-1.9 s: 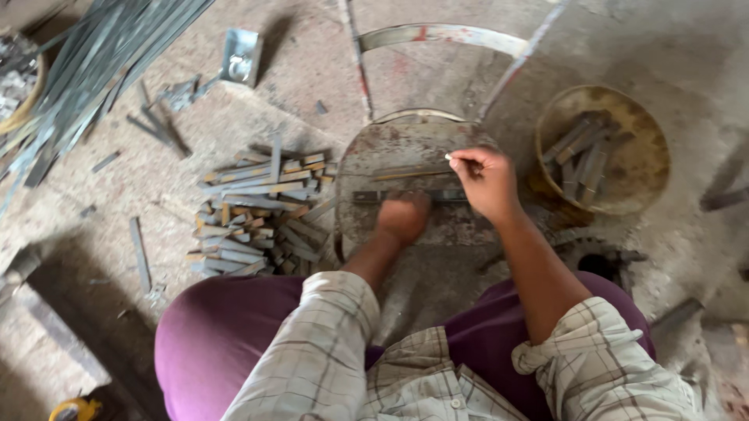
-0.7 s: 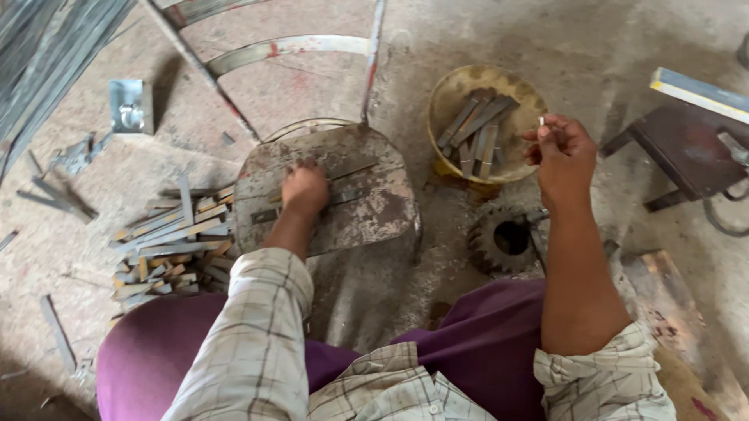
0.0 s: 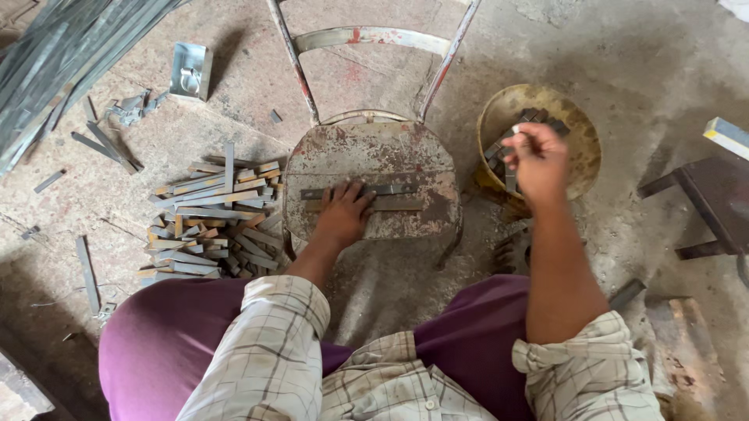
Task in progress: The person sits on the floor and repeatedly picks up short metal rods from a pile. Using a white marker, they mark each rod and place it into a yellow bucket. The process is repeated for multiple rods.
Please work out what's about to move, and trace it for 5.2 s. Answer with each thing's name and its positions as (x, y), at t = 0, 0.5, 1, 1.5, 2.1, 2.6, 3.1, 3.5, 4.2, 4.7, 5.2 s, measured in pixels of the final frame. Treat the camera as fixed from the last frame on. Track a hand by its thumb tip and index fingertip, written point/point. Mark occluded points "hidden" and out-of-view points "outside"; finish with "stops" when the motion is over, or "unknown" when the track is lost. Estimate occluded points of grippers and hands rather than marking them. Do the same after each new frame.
small white chalk marker: (516, 129) (441, 174) (430, 178) (431, 177) (404, 186) (399, 189) (400, 188) (393, 186) (382, 184) (337, 187) (351, 207)
short rusty flat metal strip: (364, 206) (362, 197) (366, 198) (366, 198) (361, 197) (361, 197) (363, 198) (365, 197) (365, 195) (363, 188) (369, 187)
left hand: (372, 209)/(372, 192) (375, 204)/(374, 193) (373, 204)/(376, 193) (370, 204)/(377, 192) (366, 203)/(377, 191) (367, 204)/(377, 191) (370, 204)/(378, 192) (371, 206)/(378, 192) (402, 223)/(378, 188) (397, 217)/(390, 195) (397, 216)/(389, 205)
right hand: (517, 136)/(515, 129) (443, 177)/(440, 176) (431, 179)/(429, 180) (433, 178)/(430, 178) (405, 188)/(404, 184) (402, 191)/(400, 186) (402, 191)/(402, 188) (414, 223)/(413, 226) (384, 183)/(383, 179) (339, 187)/(340, 185) (359, 207)/(353, 204)

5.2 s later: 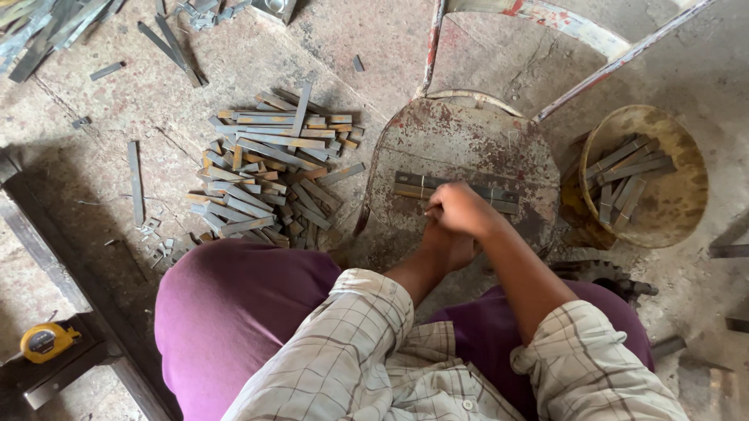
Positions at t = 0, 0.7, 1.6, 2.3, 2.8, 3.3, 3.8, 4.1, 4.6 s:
small white chalk marker: (426, 212) (423, 190) (736, 197) (740, 253) (605, 247) (454, 240) (296, 232) (287, 220) (285, 221)
short rusty flat metal strip: (455, 199) (456, 198) (512, 254) (700, 212) hidden hidden hidden hidden hidden
left hand: (478, 237)/(468, 221) (473, 238)/(469, 224) (510, 251)/(507, 242) (543, 192)/(546, 163) (195, 223)/(180, 226) (221, 305)/(186, 332) (230, 293)/(189, 317) (233, 294)/(186, 318) (244, 289)/(194, 310)
right hand: (435, 214)/(429, 209) (425, 193)/(426, 192) (736, 207)/(739, 203) (748, 255)/(748, 247) (574, 219)/(574, 217) (428, 219)/(427, 221) (301, 234)/(294, 228) (291, 220)/(284, 216) (288, 223)/(282, 219)

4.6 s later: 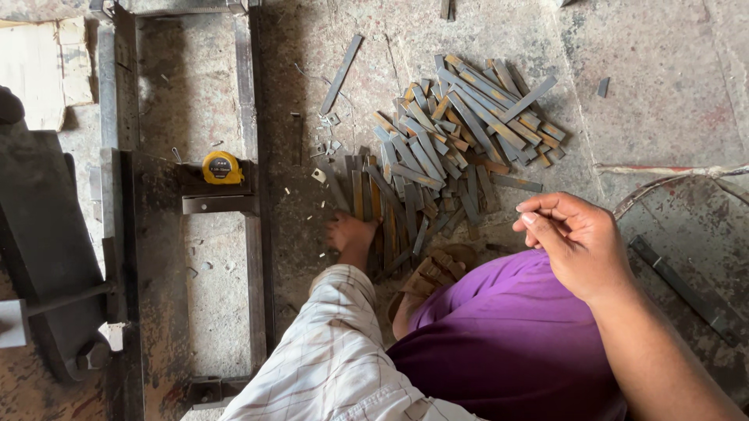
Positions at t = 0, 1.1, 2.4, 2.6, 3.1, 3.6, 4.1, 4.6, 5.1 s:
small white chalk marker: (523, 215) (529, 218) outside outside hidden hidden hidden outside outside
bundle of flat metal strips: (352, 216) (336, 223) outside outside outside outside outside outside outside
left hand: (380, 220)/(331, 211) (355, 225)/(345, 229) outside outside outside outside outside outside (727, 307)/outside
right hand: (526, 220)/(521, 211) (531, 220)/(525, 212) outside outside outside outside outside outside outside

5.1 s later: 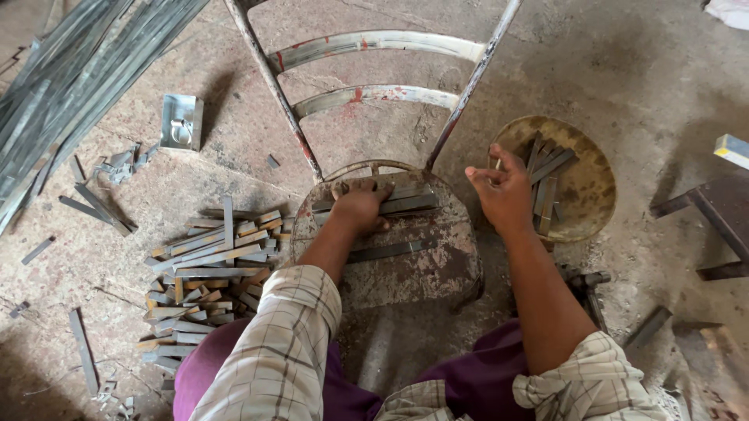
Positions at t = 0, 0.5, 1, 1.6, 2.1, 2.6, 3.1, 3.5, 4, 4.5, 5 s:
small white chalk marker: (497, 165) (495, 185) (494, 226) (452, 233) (450, 236) (445, 230) (442, 229) (428, 237) (417, 240) (415, 240) (421, 252)
short flat metal strip: hidden hidden (379, 236) (373, 244) (371, 245) (373, 252) (378, 251) stops
left hand: (385, 228)/(390, 187) (384, 203)/(388, 198) (391, 255)/(400, 242) (397, 250)/(388, 237) (392, 250)/(393, 234) (397, 258)/(396, 242) (398, 258)/(398, 241) (401, 259)/(402, 242) stops
right hand: (471, 169)/(492, 145) (473, 193)/(489, 168) (473, 235)/(484, 211) (444, 244)/(448, 222) (448, 237)/(445, 231) (445, 232)/(444, 227) (442, 231)/(441, 227) (429, 241)/(430, 232) (420, 243)/(419, 237) (420, 242)/(418, 240) (423, 255)/(424, 253)

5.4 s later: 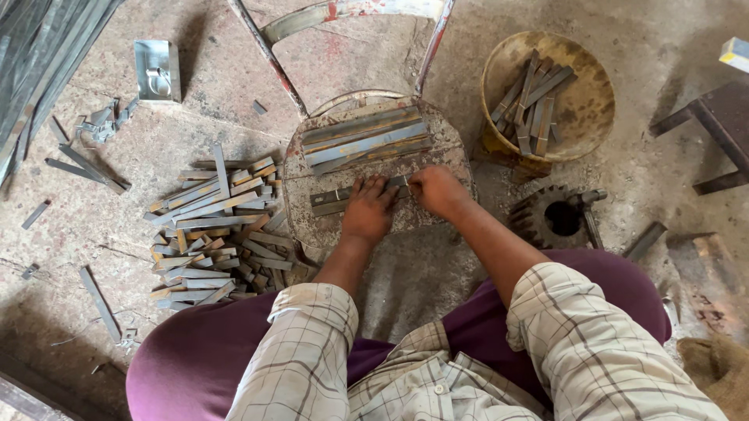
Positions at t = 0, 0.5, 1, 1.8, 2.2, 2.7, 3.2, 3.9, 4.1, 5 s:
small white chalk marker: (408, 184) (395, 182) (379, 180) (344, 192) (356, 213) (347, 190) (356, 173) (633, 80) (630, 91) (559, 94)
short flat metal strip: (372, 199) (375, 200) (373, 196) (386, 189) (385, 190) (389, 188) (382, 190) (445, 244) (516, 105) hidden
left hand: (397, 201)/(395, 187) (397, 201)/(396, 187) (392, 207)/(398, 195) (408, 201)/(397, 180) (405, 198)/(402, 188) (408, 197)/(401, 182) (401, 191)/(397, 173) (461, 235)/(464, 228) (524, 130)/(511, 121) (357, 162)/(345, 154)
right hand: (414, 187)/(411, 183) (434, 238)/(432, 232) (382, 180)/(380, 177) (355, 194)/(351, 194) (366, 208)/(356, 209) (353, 189)/(349, 189) (360, 175)/(357, 170) (643, 86)/(639, 82) (639, 97)/(635, 94) (565, 98)/(564, 93)

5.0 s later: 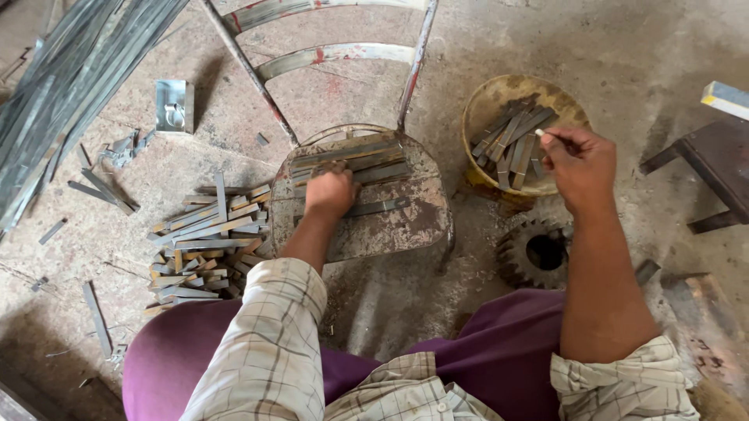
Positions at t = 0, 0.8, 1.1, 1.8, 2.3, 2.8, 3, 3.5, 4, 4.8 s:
small white chalk marker: (540, 132) (464, 133) (442, 156) (420, 185) (422, 178) (407, 199) (397, 200) (397, 200) (396, 198) hidden
short gray flat metal strip: (353, 179) (359, 222) (357, 210) (365, 211) (362, 209) (360, 211) stops
left hand: (356, 185)/(346, 177) (367, 229)/(365, 208) (368, 217)/(371, 203) (367, 220)/(377, 202) stops
right hand: (544, 136)/(544, 132) (470, 135)/(468, 132) (447, 159)/(444, 156) (422, 183)/(424, 180) (425, 178)/(424, 180) (411, 201)/(410, 194) (399, 201)/(398, 197) (401, 202)/(401, 202) (398, 203)/(398, 199) (410, 234)/(411, 233)

